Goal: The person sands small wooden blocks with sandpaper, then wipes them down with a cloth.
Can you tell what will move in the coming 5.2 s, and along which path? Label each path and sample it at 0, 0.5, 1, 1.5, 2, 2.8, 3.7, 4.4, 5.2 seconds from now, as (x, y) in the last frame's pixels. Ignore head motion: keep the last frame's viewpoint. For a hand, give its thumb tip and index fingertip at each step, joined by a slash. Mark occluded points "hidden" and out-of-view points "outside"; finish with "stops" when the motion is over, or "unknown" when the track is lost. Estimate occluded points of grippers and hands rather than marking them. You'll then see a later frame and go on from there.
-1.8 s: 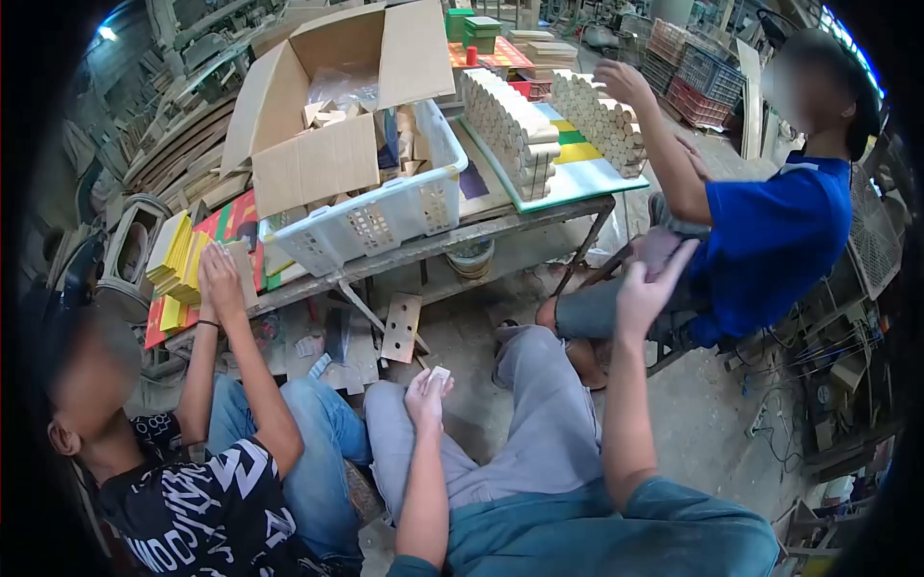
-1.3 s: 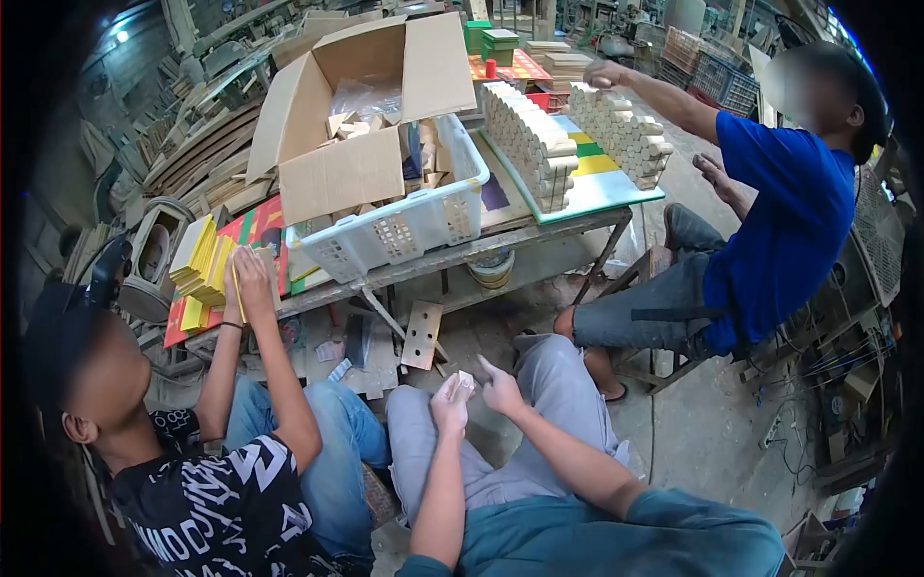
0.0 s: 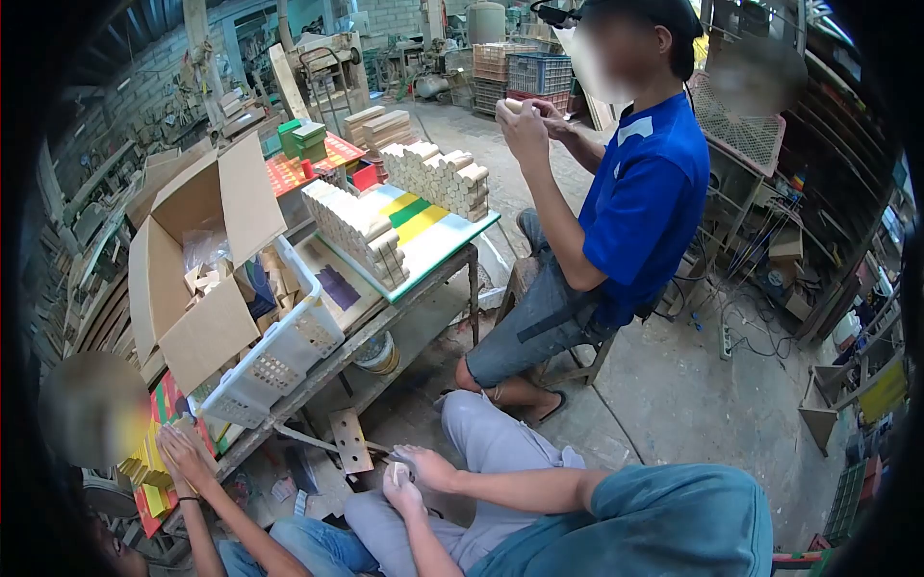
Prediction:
small wooden block: (399, 472) (391, 482) (396, 482) (395, 478) (383, 482) (377, 464) (413, 502) (457, 493) (464, 476)
folded piece of sandpaper: (403, 460) (398, 474) (403, 471) (401, 470) (384, 473) (410, 453) (420, 467) (454, 467) (459, 450)
left hand: (400, 470)/(395, 462) (393, 473)/(396, 465) (404, 472)/(399, 464) (397, 472)/(391, 465) (385, 474)/(377, 465) (381, 473)/(366, 452) (416, 511)/(402, 495) (456, 504)/(445, 489) (481, 477)/(456, 465)
right hand: (406, 468)/(394, 451) (407, 480)/(389, 464) (403, 477)/(388, 463) (404, 481)/(391, 467) (407, 470)/(381, 463) (439, 459)/(402, 447) (452, 475)/(420, 470) (477, 468)/(441, 460) (486, 462)/(452, 444)

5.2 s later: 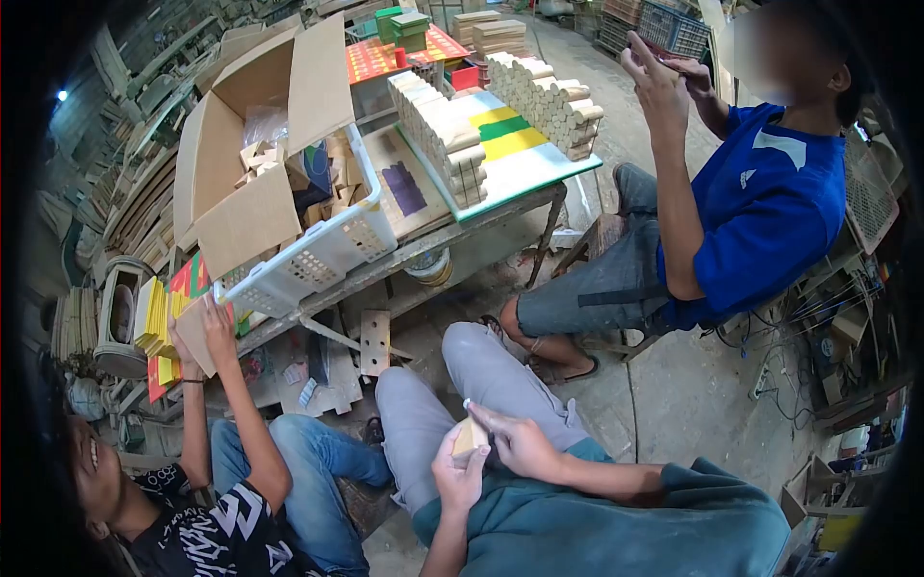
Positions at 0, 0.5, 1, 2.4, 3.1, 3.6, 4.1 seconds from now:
small wooden block: (469, 437) (456, 434) (470, 444) (444, 421) stops
folded piece of sandpaper: (475, 411) (469, 428) (468, 412) (444, 417) (441, 409) (432, 424) (438, 414)
left hand: (485, 444)/(466, 422) (475, 441)/(460, 419) (472, 448)/(462, 428) (435, 415)/(451, 403) (429, 412)/(442, 394) stops
right hand: (497, 431)/(470, 404) (499, 443)/(472, 420) (488, 438)/(468, 408) (460, 433)/(434, 416) (447, 422)/(435, 401) (446, 432)/(433, 412) (450, 425)/(439, 405)

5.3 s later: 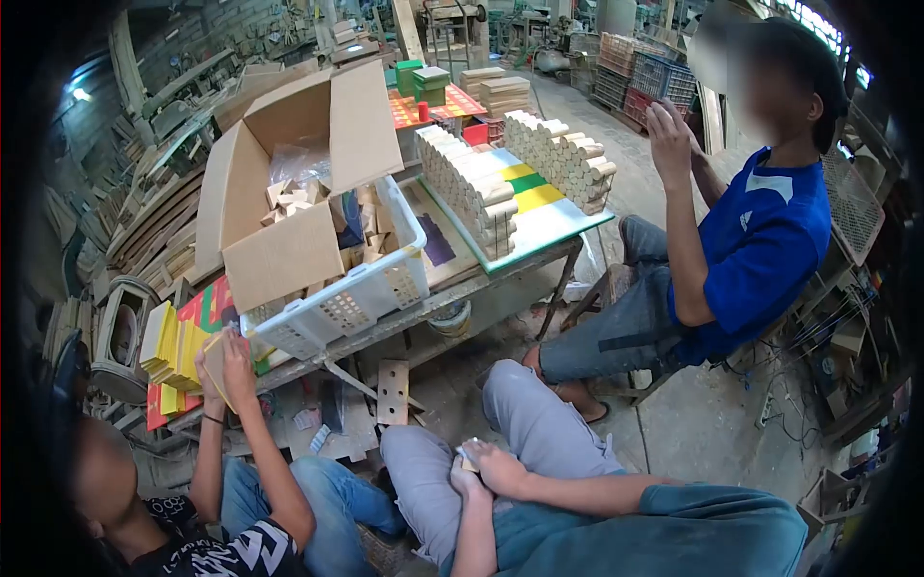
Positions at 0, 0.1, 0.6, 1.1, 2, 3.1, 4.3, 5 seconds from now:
left hand: (459, 454)/(471, 444) (454, 459)/(466, 451) (460, 454)/(471, 448) (459, 455)/(469, 447) (451, 458)/(464, 449) (480, 430)/(494, 421) (457, 450)/(470, 440) (450, 454)/(462, 447)

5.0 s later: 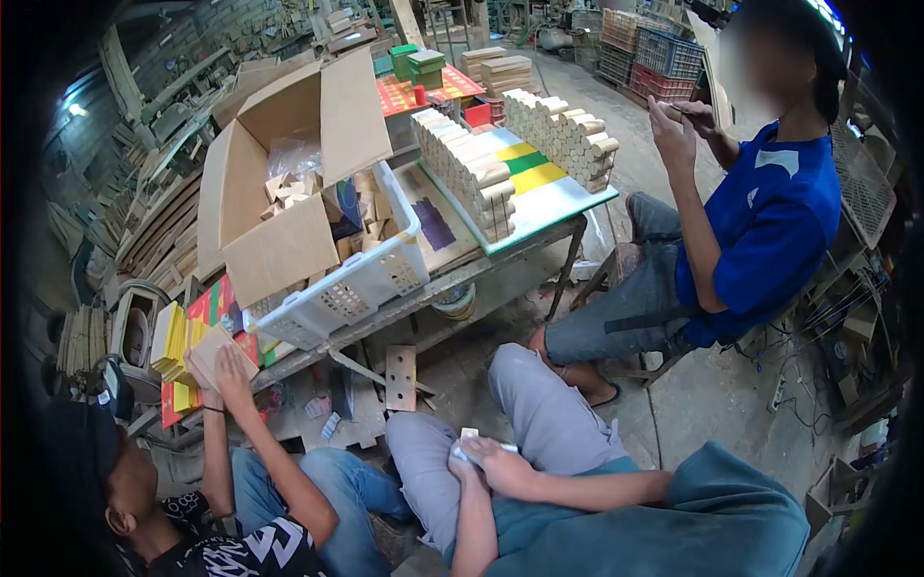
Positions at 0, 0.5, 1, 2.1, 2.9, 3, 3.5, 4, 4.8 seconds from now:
folded piece of sandpaper: (466, 452) (464, 445) (478, 401) (479, 395) (473, 414) (486, 397) (469, 413) (486, 393) (476, 401)
left hand: (456, 440)/(468, 432) (452, 437)/(466, 427) (453, 434)/(467, 430) (470, 430)/(476, 420) (470, 432)/(475, 422) (469, 433)/(475, 421) (474, 431)/(474, 419) (474, 433)/(470, 416) (458, 426)/(446, 419)
right hand: (483, 461)/(467, 441) (478, 451)/(468, 430) (484, 420)/(471, 405) (501, 412)/(474, 402) (498, 422)/(472, 414) (505, 413)/(479, 402) (498, 414)/(470, 404) (508, 404)/(481, 393) (492, 419)/(468, 399)

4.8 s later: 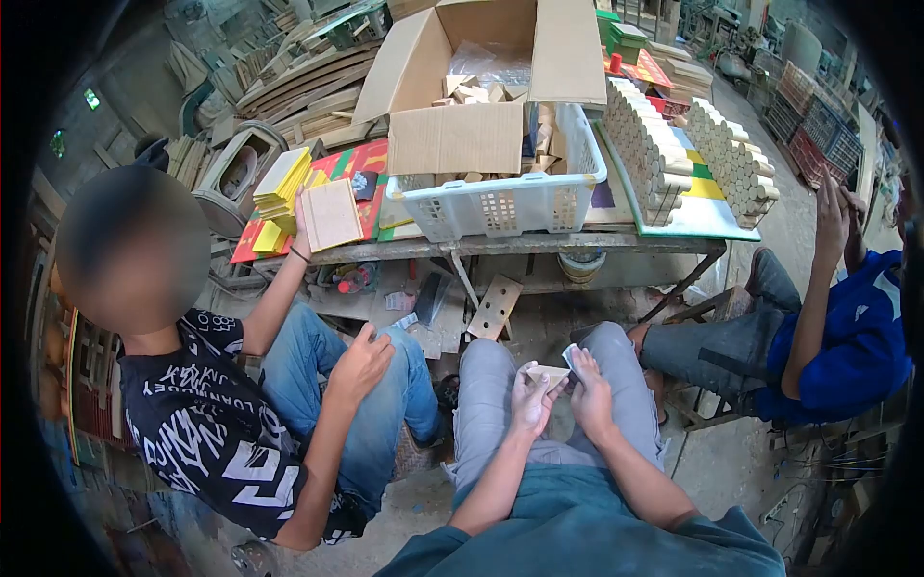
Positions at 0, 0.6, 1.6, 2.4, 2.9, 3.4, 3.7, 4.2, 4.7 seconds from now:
folded piece of sandpaper: (576, 359) (565, 366) (570, 367) (567, 364) (559, 373) (557, 370) (562, 368) (573, 357) (555, 371)
right hand: (581, 383)/(571, 354) (579, 390)/(569, 361) (577, 388)/(567, 366) (579, 386)/(568, 360) (573, 387)/(559, 368) (573, 383)/(562, 361) (573, 387)/(564, 362) (580, 378)/(573, 351) (566, 386)/(555, 366)

